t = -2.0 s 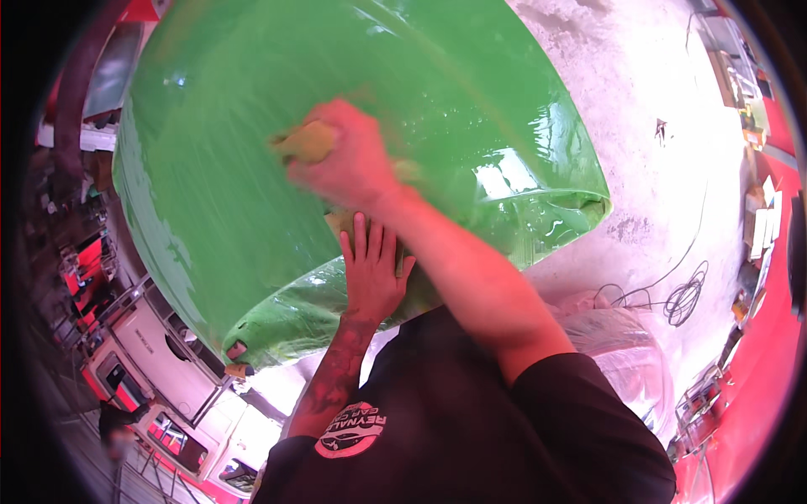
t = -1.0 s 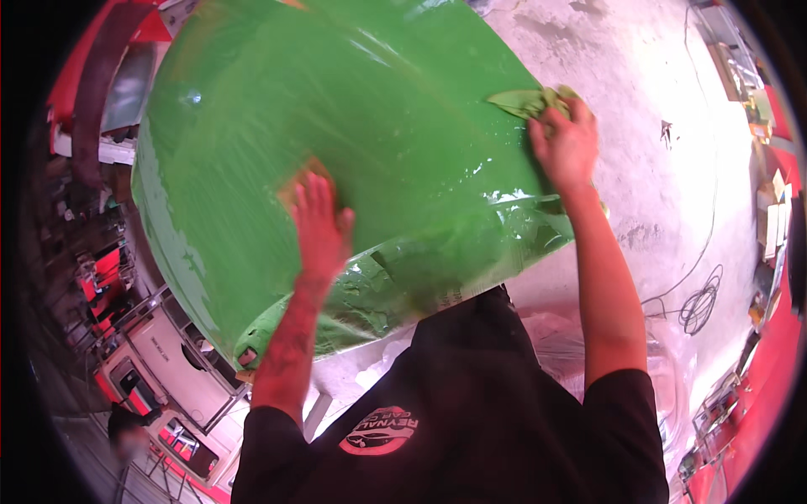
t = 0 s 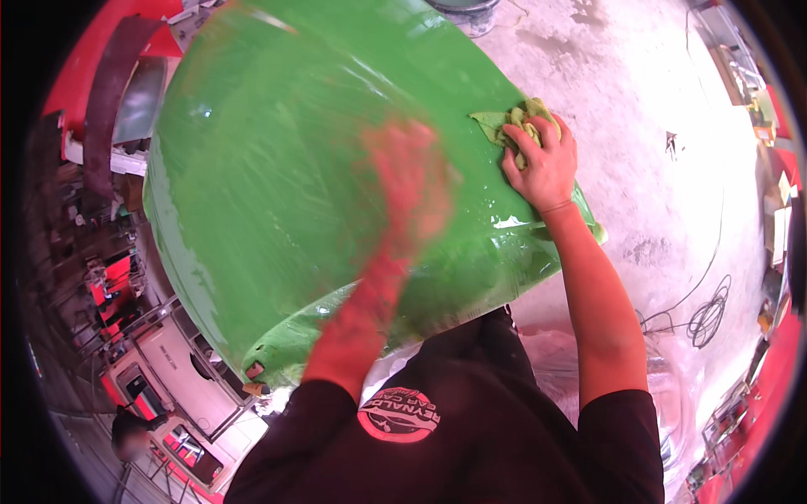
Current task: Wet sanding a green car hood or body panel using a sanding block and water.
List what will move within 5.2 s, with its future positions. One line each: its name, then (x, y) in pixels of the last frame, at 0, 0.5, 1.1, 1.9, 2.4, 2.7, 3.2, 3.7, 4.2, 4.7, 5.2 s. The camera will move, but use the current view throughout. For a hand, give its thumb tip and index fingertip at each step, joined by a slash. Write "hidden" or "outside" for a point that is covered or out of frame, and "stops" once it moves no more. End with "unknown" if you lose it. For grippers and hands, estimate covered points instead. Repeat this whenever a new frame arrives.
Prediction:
tan sandpaper sheet: (393, 141) (377, 134) (398, 169) (283, 160) (307, 202) (320, 244) (272, 232) (239, 194) (232, 152) (285, 188) (337, 229)
left hand: (445, 176)/(428, 136) (433, 171)/(411, 130) (435, 207)/(420, 167) (324, 178)/(296, 151) (349, 220)/(319, 189) (359, 256)/(329, 231) (313, 240)/(282, 223) (278, 192)/(250, 183) (260, 150)/(235, 140) (315, 199)/(287, 174) (369, 243)/(341, 207)

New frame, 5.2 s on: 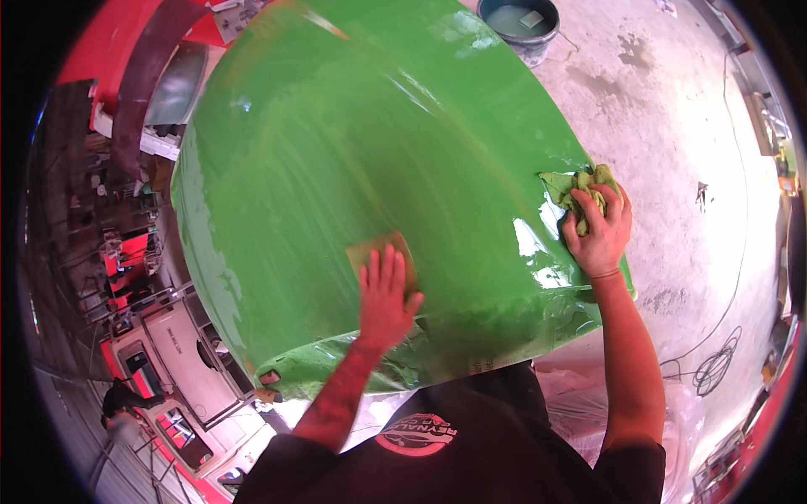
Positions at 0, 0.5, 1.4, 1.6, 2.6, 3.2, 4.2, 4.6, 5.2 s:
tan sandpaper sheet: (381, 261) (403, 216) (348, 101) (444, 190) (369, 309) (352, 310) (278, 336) (272, 342) (243, 283)
yellow-green rag: (580, 192) (579, 188) (571, 187) (576, 189) (574, 177) (576, 170) (593, 167) (605, 168) (606, 174)
left hand: (412, 278)/(387, 240) (436, 248)/(422, 207) (399, 124)/(372, 94) (493, 224)/(479, 182) (420, 326)/(398, 297) (397, 314)/(379, 291) (300, 328)/(282, 326) (287, 330)/(271, 332) (267, 277)/(245, 275)
right hand: (579, 215)/(578, 194) (575, 214)/(574, 192) (566, 210)/(566, 189) (571, 210)/(571, 190) (569, 196)/(570, 178) (570, 191)/(570, 170) (588, 181)/(592, 156) (598, 180)/(602, 156) (597, 188)/(601, 163)

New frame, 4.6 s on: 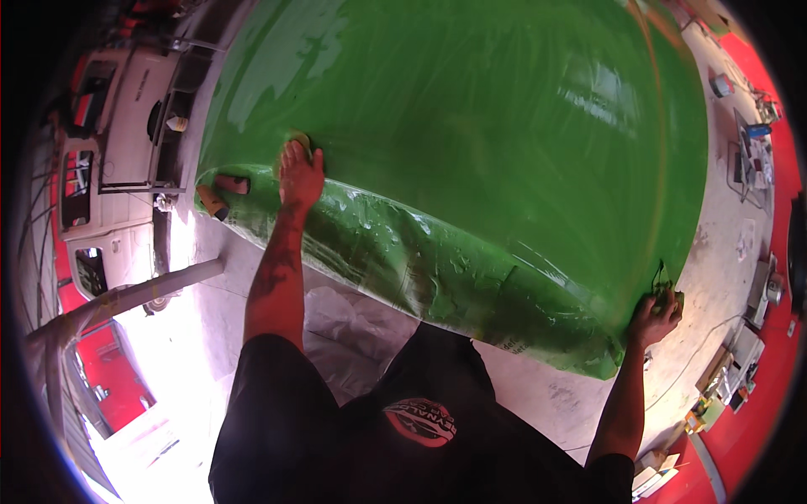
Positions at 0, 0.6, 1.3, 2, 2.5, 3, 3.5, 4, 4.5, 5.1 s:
tan sandpaper sheet: (294, 150) (337, 71) (381, 78) (439, 187) (480, 116) (510, 64) (559, 69) (571, 122) (586, 197) (623, 164)
left hand: (327, 152)/(301, 140) (370, 91)/(346, 67) (411, 112)/(390, 78) (459, 226)/(452, 178) (502, 164)/(495, 117) (536, 111)/(522, 69) (570, 123)/(565, 80) (571, 172)/(581, 129) (573, 239)/(597, 202) (610, 207)/(630, 178)

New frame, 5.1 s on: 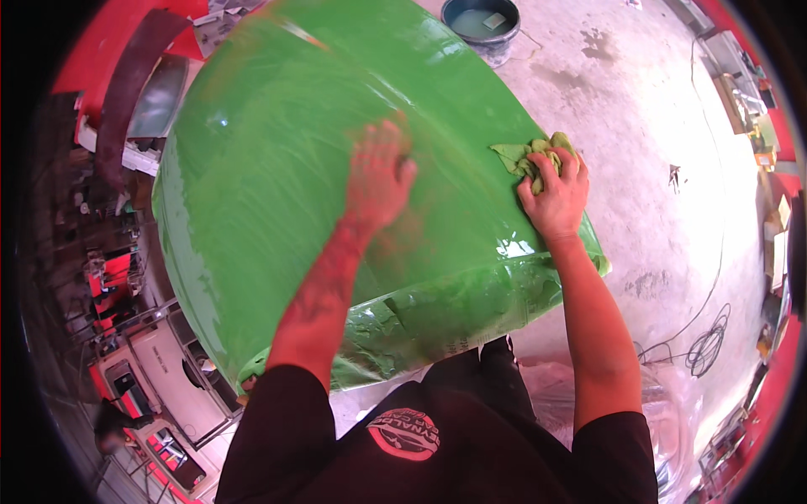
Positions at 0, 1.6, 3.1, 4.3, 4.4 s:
tan sandpaper sheet: (381, 137) (342, 186) (316, 234) hidden hidden
yellow-green rag: (537, 157) (542, 157) (553, 158) (563, 154) (563, 154)
left hand: (416, 171)/(401, 133) (390, 202)/(364, 172) (350, 242)/(322, 218) unknown
right hand: (533, 180)/(536, 158) (538, 177)/(540, 156) (549, 176)/(551, 154) (557, 170)/(560, 147) (558, 171)/(561, 148)

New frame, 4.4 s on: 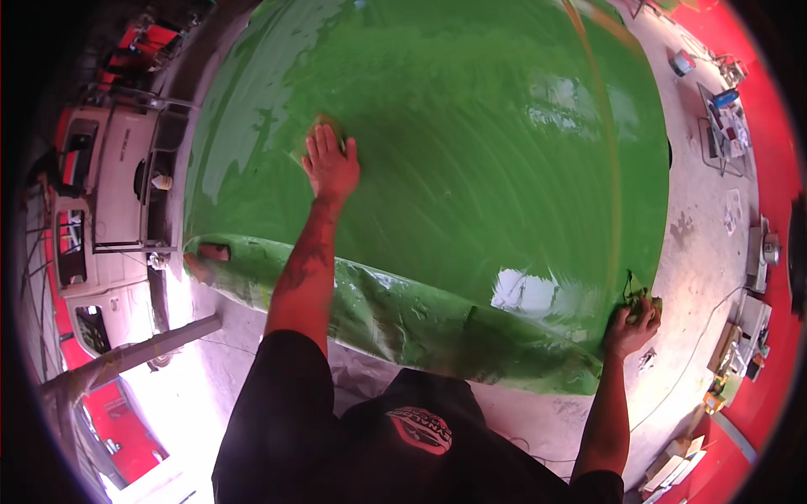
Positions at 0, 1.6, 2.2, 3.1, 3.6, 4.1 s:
tan sandpaper sheet: hidden (275, 227) (417, 263) (571, 320) (578, 324) (491, 277)
yellow-green rag: (642, 304) (644, 300) (642, 299) (635, 292) stops
right hand: (630, 309)/(644, 299) (635, 305)/(649, 294) (632, 304)/(646, 294) (622, 300)/(635, 293) stops

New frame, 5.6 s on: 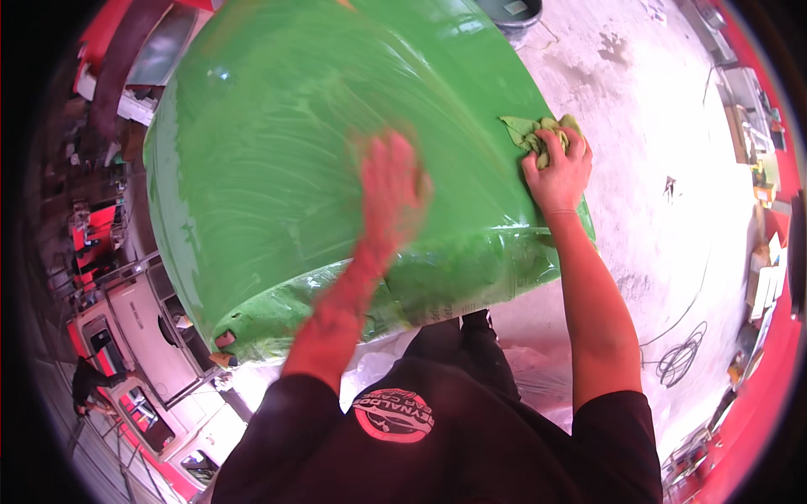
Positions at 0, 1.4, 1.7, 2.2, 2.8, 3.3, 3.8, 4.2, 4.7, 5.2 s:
tan sandpaper sheet: (382, 151) (244, 184) (305, 259) (273, 254) (269, 288) (223, 250) (214, 263) (237, 282) (257, 270) (262, 264)
yellow-green rag: (542, 135) (546, 137) (559, 140) (563, 140) (569, 141) (572, 137) (570, 134) (576, 134) stops
left hand: (426, 182)/(404, 143) (271, 190)/(245, 176) (340, 279)/(310, 255) (303, 268)/(276, 251) (296, 300)/(272, 286) (243, 245)/(220, 241) (233, 258)/(212, 259) (259, 284)/(236, 279) (285, 268)/(255, 265) (294, 265)/(258, 256)
right hand: (535, 156)/(539, 135) (540, 156)/(543, 134) (553, 156)/(557, 134) unknown

